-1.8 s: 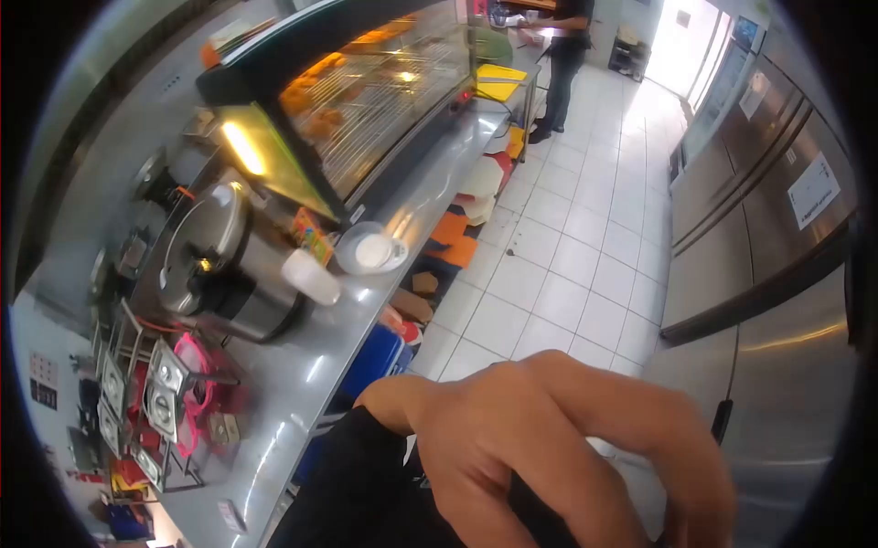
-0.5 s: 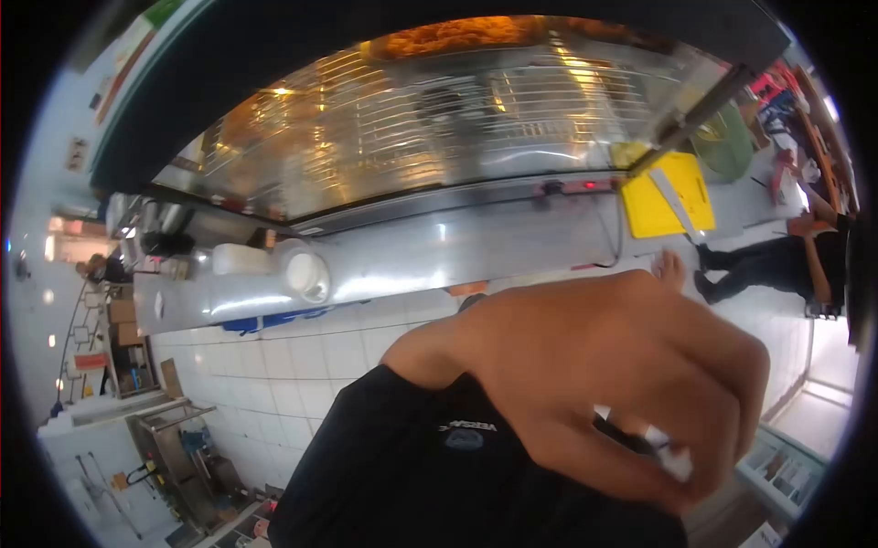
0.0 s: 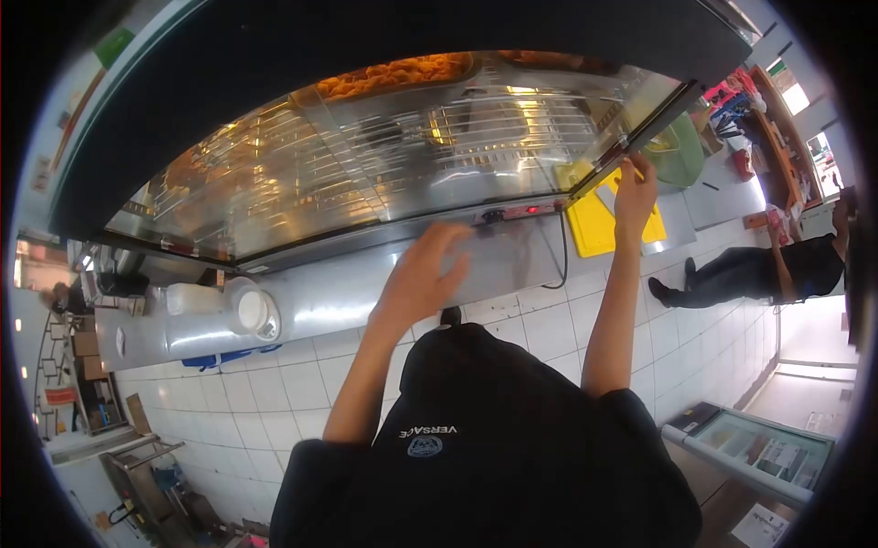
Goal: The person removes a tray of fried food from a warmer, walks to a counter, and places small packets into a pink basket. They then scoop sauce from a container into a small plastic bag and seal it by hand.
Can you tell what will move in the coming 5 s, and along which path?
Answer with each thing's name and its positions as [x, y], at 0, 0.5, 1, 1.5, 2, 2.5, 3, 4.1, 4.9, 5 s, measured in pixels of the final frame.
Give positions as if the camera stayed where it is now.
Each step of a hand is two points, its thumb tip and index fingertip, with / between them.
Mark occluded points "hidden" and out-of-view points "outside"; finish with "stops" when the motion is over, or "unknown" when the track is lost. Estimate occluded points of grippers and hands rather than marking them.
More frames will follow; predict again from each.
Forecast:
sliding glass warmer door: [514, 137] [465, 138] [376, 147] stops
steel tray of fried food: [549, 59] [549, 59] [552, 76] [579, 119] [577, 133] [575, 132] [579, 102] [572, 106] [579, 136] [577, 136]
left hand: [460, 274]/[457, 243] [400, 329]/[386, 304] [400, 312]/[396, 311] [401, 317]/[401, 312] [410, 314]/[406, 311] stops
right hand: [622, 158]/[629, 153] [575, 155]/[585, 152] [566, 101]/[577, 79] [603, 167]/[610, 145] [604, 201]/[615, 178] [607, 204]/[621, 182] [611, 158]/[627, 141] [598, 164]/[611, 150] [599, 224]/[614, 218] [600, 227]/[613, 222]

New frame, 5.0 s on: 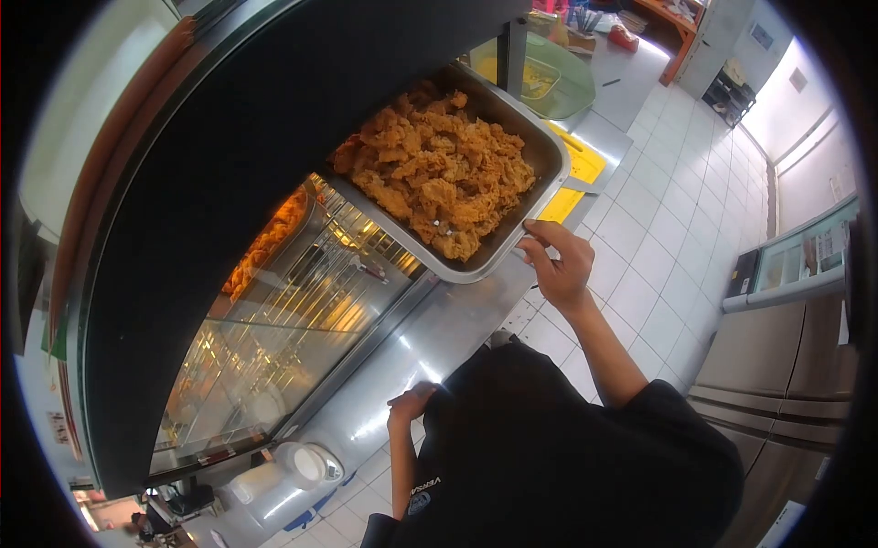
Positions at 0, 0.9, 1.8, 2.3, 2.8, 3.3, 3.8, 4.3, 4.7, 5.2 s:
sliding glass warmer door: [295, 311] [295, 311] [295, 311] [295, 311] [295, 311] [295, 311] [305, 319] [327, 303] [390, 242] [365, 268]
steel tray of fried food: [443, 171] [450, 172] [444, 184] [447, 174] [392, 132] [379, 127] stops
piece of fried food: hidden hidden hidden [476, 104] [473, 389] hidden hidden hidden hidden hidden
left hand: [434, 390]/[430, 387] [493, 283]/[479, 245] [499, 280]/[479, 241] [502, 274]/[479, 234] [425, 189]/[393, 168] [425, 294]/[416, 288] [422, 286]/[382, 278] [451, 266]/[421, 253] [521, 211]/[511, 209] [548, 372]/[545, 367]
right hand: [519, 241]/[528, 227] [529, 254]/[533, 234] [437, 105]/[440, 95] [510, 123]/[512, 112] [489, 361]/[481, 331] [507, 489]/[513, 485] [458, 400]/[453, 391] [511, 349]/[509, 346] [591, 385]/[591, 383] [605, 463]/[602, 466]

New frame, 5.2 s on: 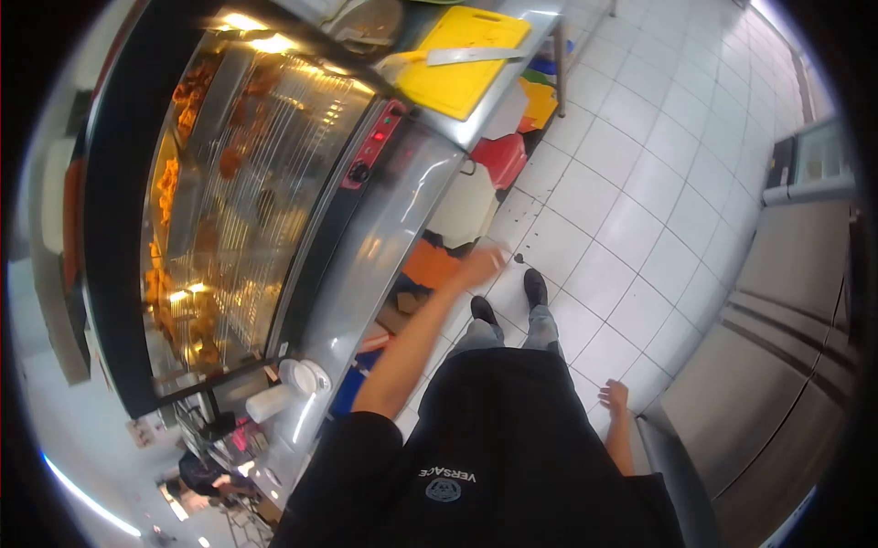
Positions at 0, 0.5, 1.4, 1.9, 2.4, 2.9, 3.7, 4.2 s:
white translucent plastic jar: [269, 401] [269, 401] [269, 401] [274, 393] [279, 422] [279, 476] [304, 503] [316, 473]
left hand: [496, 259]/[495, 254] [415, 360]/[414, 362] [461, 461]/[465, 455] [361, 484]/[367, 479] [363, 478]/[368, 475] [376, 509]/[381, 506] [347, 519]/[357, 517] [349, 516]/[354, 517]
right hand: [610, 377]/[607, 381] [578, 293]/[583, 296] [314, 432]/[311, 416] [285, 410]/[279, 391] [293, 435]/[290, 426] [293, 486]/[292, 479] [314, 509]/[311, 505] [324, 479]/[324, 475]

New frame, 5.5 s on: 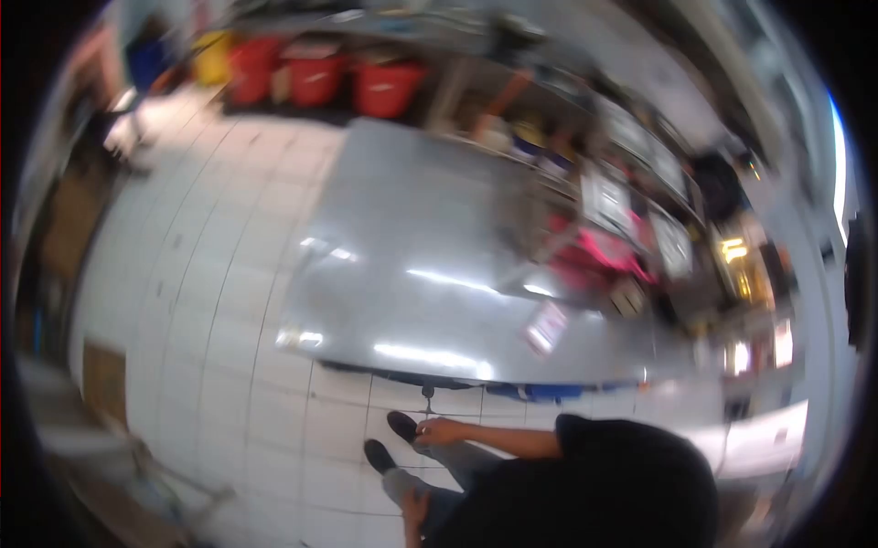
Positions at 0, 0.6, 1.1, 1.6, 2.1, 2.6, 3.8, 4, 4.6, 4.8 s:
small green-lidded container: [627, 296] [627, 296] [627, 296] [653, 315] stops
pack of small plastic bags: [546, 327] [546, 327] [546, 327] [559, 315] [548, 326] stops
pink plastic basket: [613, 258] [613, 258] [613, 258] [615, 273] [615, 288] [620, 323] stops
left hand: [427, 492]/[413, 484] [406, 476]/[403, 477] [572, 346]/[572, 320] [577, 319]/[568, 296] [634, 319]/[625, 311] [629, 299]/[612, 297] [640, 346]/[639, 343] stops
right hand: [421, 438]/[422, 434] [521, 501]/[520, 496] [640, 337]/[646, 333] [650, 319]/[654, 309] [634, 284]/[632, 282] [649, 349]/[645, 351] [652, 333]/[650, 333] stops

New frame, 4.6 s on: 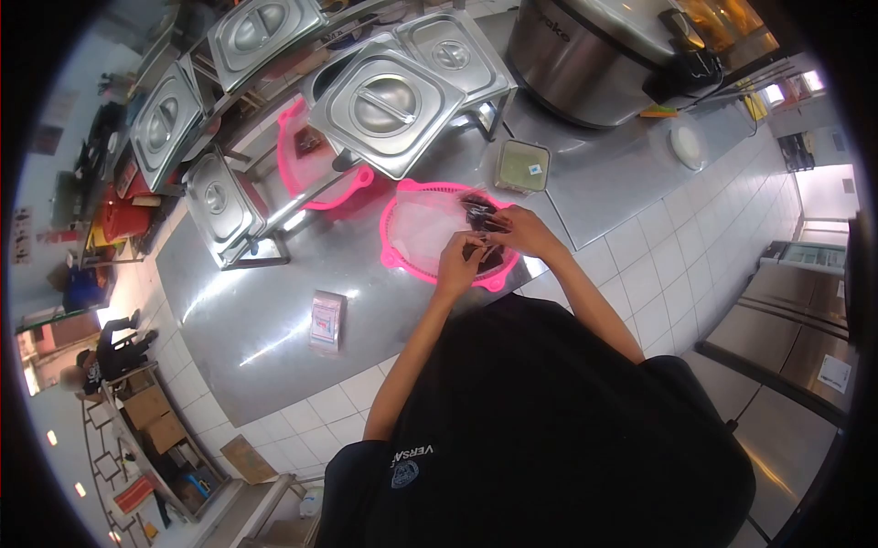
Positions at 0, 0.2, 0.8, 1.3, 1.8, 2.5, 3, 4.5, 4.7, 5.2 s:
left hand: [482, 248]/[478, 244] [483, 252]/[481, 249] [480, 259]/[476, 256] [488, 251]/[467, 231] [490, 221]/[479, 205] [471, 243]/[457, 221] [474, 260]/[469, 255] [479, 236]/[474, 224] [478, 239]/[475, 228] [469, 250]/[480, 221]
right hand: [497, 226]/[500, 223] [503, 218]/[505, 217] [504, 230]/[501, 227] [493, 202]/[489, 196] [514, 209]/[512, 200] [505, 239]/[504, 228] [513, 256]/[514, 251] [514, 256]/[510, 249] [517, 233]/[516, 216] [509, 232]/[510, 225]

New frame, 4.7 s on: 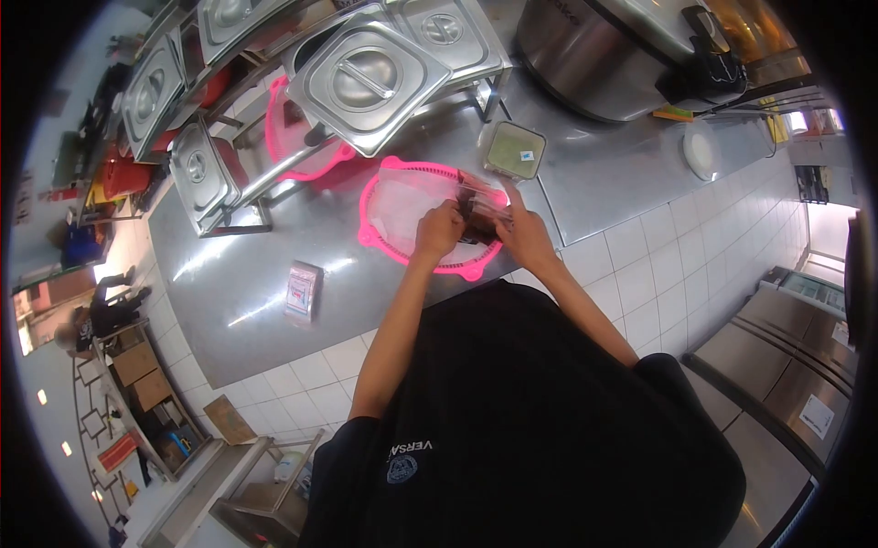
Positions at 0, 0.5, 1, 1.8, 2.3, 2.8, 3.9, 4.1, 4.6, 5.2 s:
pack of small plastic bags: [302, 292] [302, 292] [302, 292] [302, 292] [302, 292] [302, 292] [302, 292] [302, 292] [317, 273] [334, 260]
left hand: [459, 224]/[458, 211] [448, 234]/[462, 205] [431, 244]/[434, 234] [452, 240]/[455, 237] [456, 225]/[457, 219] [460, 225]/[463, 219] [448, 267]/[445, 249] [363, 269]/[346, 256] [309, 266]/[323, 276] [357, 282]/[352, 274]
right hand: [498, 222]/[500, 204] [490, 221]/[492, 213] [486, 214]/[489, 206] [481, 207]/[478, 197] [482, 203]/[483, 197] [480, 195]/[483, 191] [473, 238]/[477, 227] [460, 237]/[464, 228] [353, 287]/[356, 279] [362, 268]/[371, 274]

